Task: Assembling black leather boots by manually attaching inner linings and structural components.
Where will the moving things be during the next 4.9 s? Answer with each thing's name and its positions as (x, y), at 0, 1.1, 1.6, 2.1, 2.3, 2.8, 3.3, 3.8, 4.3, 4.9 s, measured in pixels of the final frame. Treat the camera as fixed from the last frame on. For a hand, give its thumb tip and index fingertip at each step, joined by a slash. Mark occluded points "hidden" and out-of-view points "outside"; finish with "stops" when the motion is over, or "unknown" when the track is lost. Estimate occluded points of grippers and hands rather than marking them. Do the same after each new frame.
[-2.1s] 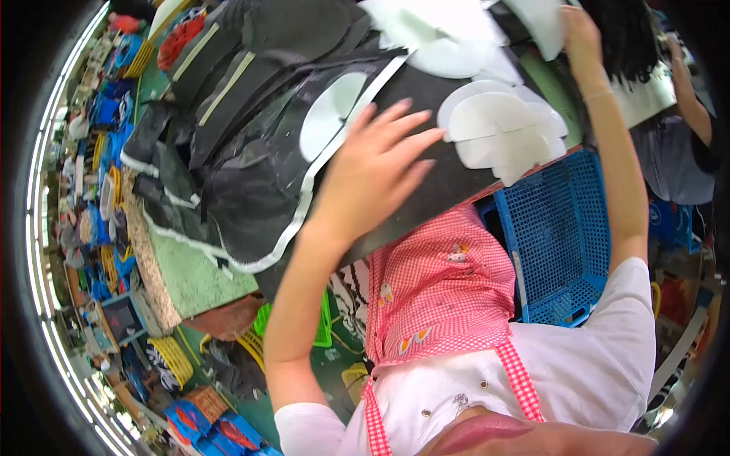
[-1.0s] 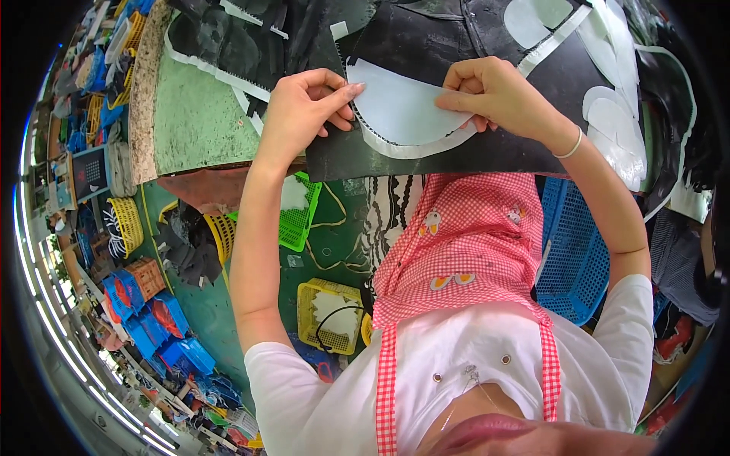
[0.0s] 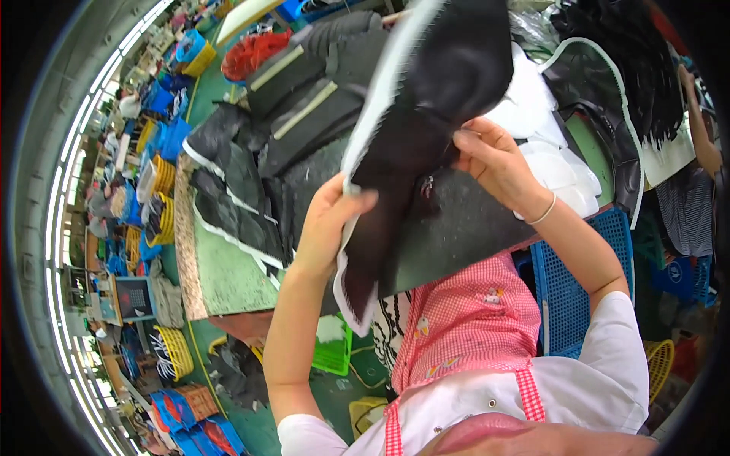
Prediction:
black leather boot upper with white edging: (411, 142) (389, 179) (416, 229) (418, 241) (418, 241) (426, 249) (432, 221) (438, 199) (448, 176) (407, 342)
white toe stiffener: hidden hidden (484, 289) (481, 292) (480, 293) (471, 291) (464, 290) (492, 260) (521, 240) (502, 345)
black fur boot lining: (325, 103) (325, 103) (325, 103) (325, 103) (325, 103) (325, 103) (325, 103) (356, 88) (161, 88) (389, 211)
left hand: (353, 197)/(361, 165) (363, 183)/(357, 155) (366, 189)/(357, 179) (370, 189)/(366, 187) (371, 189)/(366, 181) (377, 193)/(373, 187) (386, 171)/(384, 172) (356, 105)/(352, 99) (130, 88)/(129, 87) (290, 247)/(273, 242)
right hand: (466, 138)/(450, 124) (430, 163)/(430, 134) (423, 208)/(419, 187) (405, 190)/(400, 163) (402, 182)/(403, 164) (401, 195)/(399, 180) (422, 170)/(420, 158) (403, 163)/(406, 156) (389, 120)/(395, 119) (427, 274)/(422, 268)

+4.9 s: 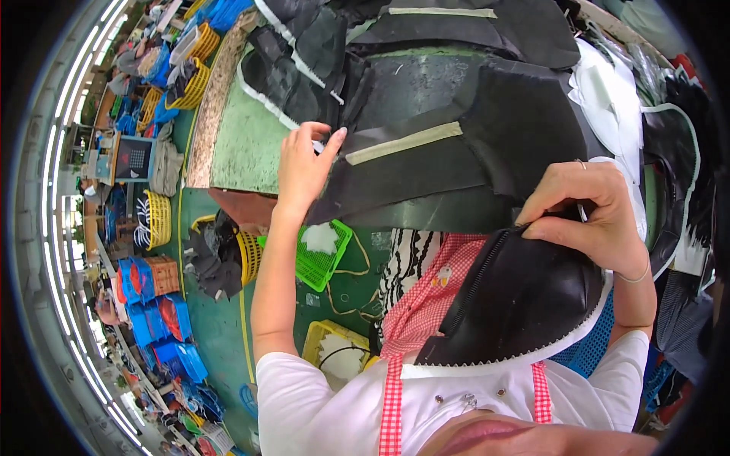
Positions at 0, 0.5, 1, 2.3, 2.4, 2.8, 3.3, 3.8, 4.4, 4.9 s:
black leather boot upper with white edging: (519, 296) (465, 289) (465, 261) (451, 276) (454, 279) (435, 294) (435, 301) (450, 290) (479, 270) (502, 279)
black fur boot lining: (462, 148) (456, 158) (384, 203) (519, 138) (528, 128) (506, 166) (520, 217) (510, 219) (522, 210) (527, 205)
left hand: (343, 138)/(323, 127) (364, 154)/(371, 147) (393, 163)/(417, 172) (351, 200)/(344, 193) (348, 205)/(341, 197) (427, 258)/(414, 233) (388, 270)/(406, 233) (419, 260)/(417, 230) (440, 231)/(442, 216) (493, 232)/(479, 209)
right hand: (530, 228)/(531, 219) (466, 229)/(469, 214) (455, 192)/(461, 175) (515, 210)/(556, 190) (515, 214)/(558, 197) (510, 234)/(548, 217) (542, 259)/(560, 233) (540, 231)/(567, 212) (559, 214)/(586, 202) (554, 213)/(576, 201)

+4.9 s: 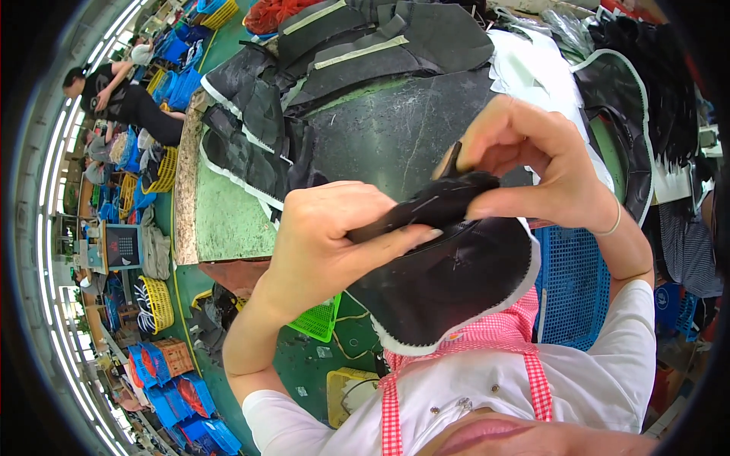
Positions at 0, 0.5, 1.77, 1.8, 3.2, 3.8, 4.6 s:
black leather boot upper with white edging: (445, 274) (450, 264) (435, 256) (432, 254) (342, 147) (394, 125) (426, 121)
black fur boot lining: (439, 203) (436, 199) (431, 147) (430, 141) (424, 181) (410, 163) (422, 159)
left hand: (426, 236)/(408, 221) (424, 229)/(400, 225) (410, 186)/(406, 180) (412, 188)/(408, 180) (354, 202)/(329, 179) (453, 238)/(434, 182) (434, 224)/(453, 212)
right hand: (469, 200)/(488, 183) (464, 179)/(485, 166) (399, 153)/(407, 159) (397, 149)/(410, 156) (388, 163)/(374, 136) (511, 98)/(514, 121) (489, 153)/(494, 140)

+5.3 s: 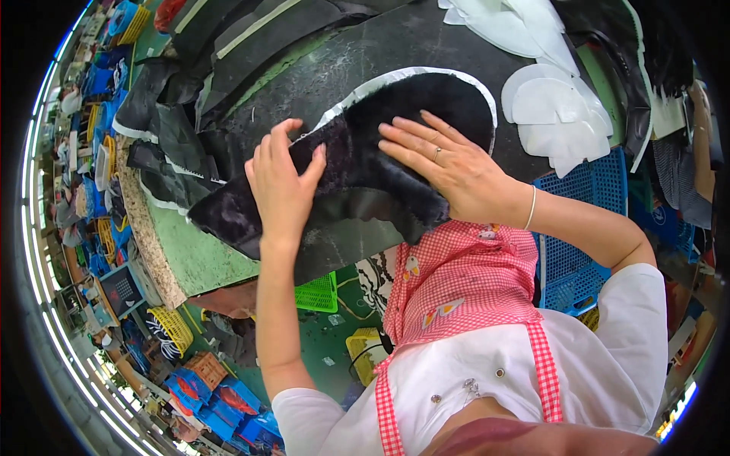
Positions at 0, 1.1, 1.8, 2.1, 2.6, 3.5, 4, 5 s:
black leather boot upper with white edging: (348, 120) (398, 190) (259, 84) (255, 85) (455, 240) (646, 82) (610, 20) (610, 20)
black fur boot lining: (354, 160) (266, 301) hidden hidden hidden hidden hidden hidden
left hand: (321, 146)/(302, 119) (313, 232)/(323, 215) (75, 174)/(99, 118) (137, 187)/(140, 147) (385, 273)/(334, 148) outside (524, 129)/(540, 89) (533, 133)/(536, 76)
right hand: (432, 179)/(386, 145) (483, 160)/(482, 148) (552, 69)/(403, 7) (382, 76)/(338, 33) (391, 272)/(373, 196) (667, 49)/(648, 30) (600, 80)/(599, 70) (557, 81)/(557, 73)

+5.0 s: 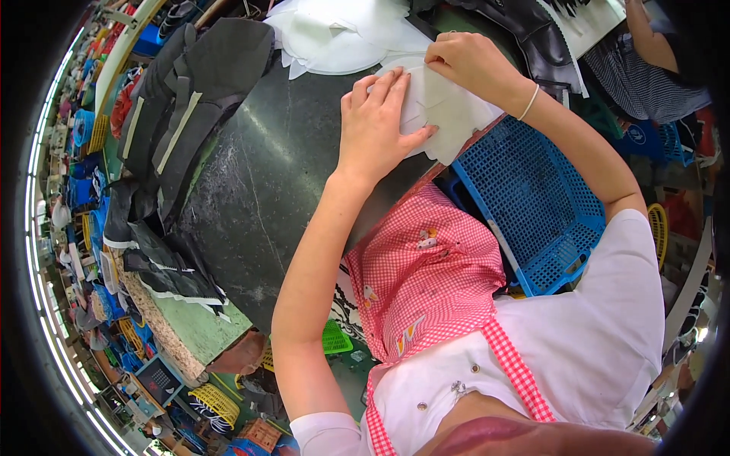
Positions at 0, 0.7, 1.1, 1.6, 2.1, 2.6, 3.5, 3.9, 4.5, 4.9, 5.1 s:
black leather boot upper with white edging: (135, 222) (135, 222) (135, 222) (135, 222) (133, 226) (132, 256) (228, 246) (228, 246) (235, 252) stops
white notched heel stiffener: (439, 97) (449, 83) (437, 82) (420, 87) (396, 37) (386, 35) (295, 202) (310, 199) (286, 192) (310, 200) (310, 201)
left hand: (429, 128)/(406, 73) (443, 121)/(410, 68) (449, 114)/(397, 44) (441, 111)/(395, 47) (172, 219)/(139, 232) (158, 222)/(147, 190) (264, 227)/(270, 234) (285, 229)/(286, 240) (281, 200)/(263, 182) (307, 236)/(305, 212) (309, 240)/(306, 212)
right hand: (435, 64)/(434, 55) (456, 68)/(455, 49) (451, 63)/(453, 54) (461, 75)/(457, 69) (451, 37)/(430, 25) (415, 35)/(393, 27) (309, 173)/(323, 165) (317, 176)/(338, 167) (292, 196)/(277, 180) (339, 201)/(320, 205) (337, 199)/(319, 199)

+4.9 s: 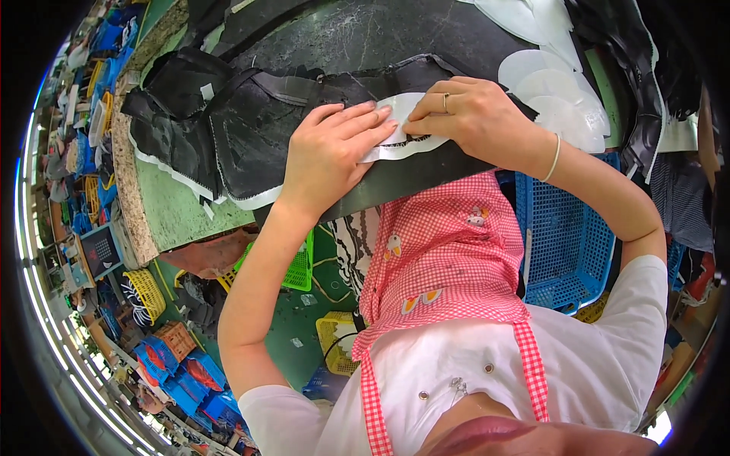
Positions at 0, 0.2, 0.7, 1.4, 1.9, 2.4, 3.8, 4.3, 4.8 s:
black leather boot upper with white edging: (279, 125) (279, 125) (279, 125) (294, 117) (301, 95) (301, 95) (301, 95) (319, 91) (398, 37)
white notched heel stiffener: (401, 117) (401, 118) (415, 119) (422, 118) (379, 35) (379, 35) (379, 35) hidden hidden
white toe stiffener: hidden hidden hidden (520, 11) outside (603, 17) (323, 170) (345, 175) hidden
left hand: (375, 152)/(394, 126) (373, 157)/(395, 126) (374, 157)/(395, 128) (377, 158)/(398, 126) (482, 72)/(471, 19) (540, 53)/(525, 26) (301, 166)/(284, 176) (394, 29)/(378, 27) outside/(375, 4)
right hand: (440, 134)/(418, 127) (444, 131)/(425, 121) (394, 69)/(398, 66) (404, 66)/(403, 60) (541, 36)/(547, 31) (605, 13)/(602, 7) (383, 156)/(379, 130) (432, 152)/(409, 128) outside

